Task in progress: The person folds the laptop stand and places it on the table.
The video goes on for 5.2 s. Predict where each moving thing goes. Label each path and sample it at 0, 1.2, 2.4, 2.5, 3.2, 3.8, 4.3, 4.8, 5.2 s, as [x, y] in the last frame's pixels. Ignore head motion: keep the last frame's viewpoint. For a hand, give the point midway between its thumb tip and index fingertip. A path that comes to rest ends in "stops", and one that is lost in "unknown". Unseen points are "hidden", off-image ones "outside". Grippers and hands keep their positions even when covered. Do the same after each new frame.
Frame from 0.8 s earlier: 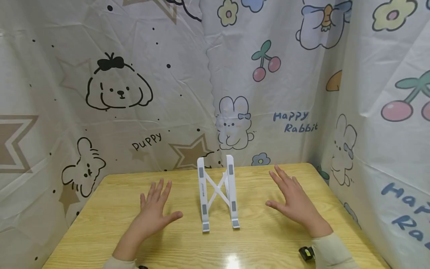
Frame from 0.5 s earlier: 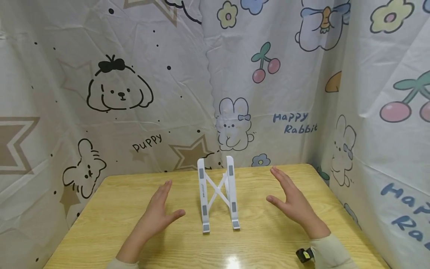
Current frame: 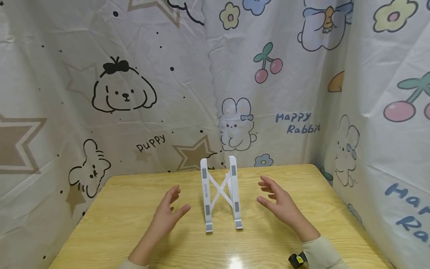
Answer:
left hand: [185, 193] [204, 199] [206, 198] [206, 198] [208, 197] [211, 195] [214, 195] [214, 195] [214, 199]
right hand: [257, 185] [238, 195] [237, 196] [236, 196] [232, 196] [227, 197] [225, 197] [224, 197] [228, 189]

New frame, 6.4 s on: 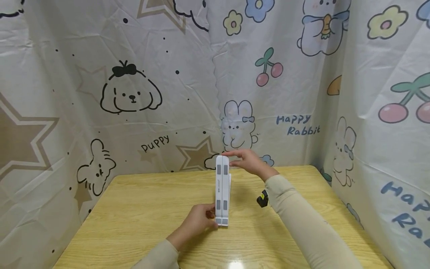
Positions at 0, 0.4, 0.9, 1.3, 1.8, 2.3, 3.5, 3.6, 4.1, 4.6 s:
white folding laptop stand: [222, 191] [227, 191] [229, 191] [230, 189] [231, 191] [231, 191] [229, 192] stops
left hand: [218, 212] [218, 210] [220, 211] [224, 212] [222, 213] [214, 205] [212, 202] [212, 202] [211, 200] [219, 191]
right hand: [225, 159] [232, 161] [236, 159] [235, 158] [239, 162] [239, 164] [240, 165] [240, 166] [240, 170] [248, 173]

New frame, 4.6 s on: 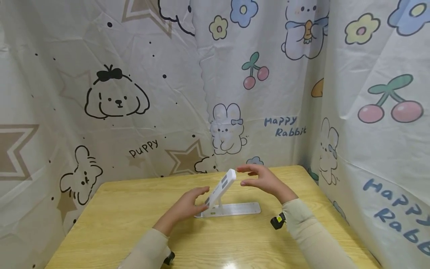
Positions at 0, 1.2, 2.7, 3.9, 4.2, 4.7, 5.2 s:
left hand: [209, 194] [230, 177] [228, 174] [225, 175] [226, 174] [226, 175] [222, 176]
right hand: [237, 175] [254, 200] [253, 202] [246, 215] [246, 214] [240, 217] [231, 217]

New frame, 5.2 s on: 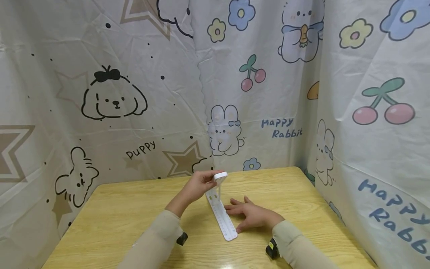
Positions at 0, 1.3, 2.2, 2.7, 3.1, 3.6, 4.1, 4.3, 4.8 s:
left hand: [220, 177] [211, 178] [201, 183] [202, 196] [206, 198] stops
right hand: [229, 218] [218, 217] [218, 209] [217, 199] stops

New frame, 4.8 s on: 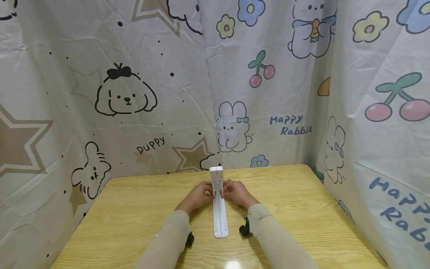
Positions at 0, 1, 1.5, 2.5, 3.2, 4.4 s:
left hand: [214, 195] [214, 188] [214, 186] [215, 184] [214, 185] [216, 191]
right hand: [222, 193] [220, 189] [221, 185] [219, 183] [220, 184] [220, 191]

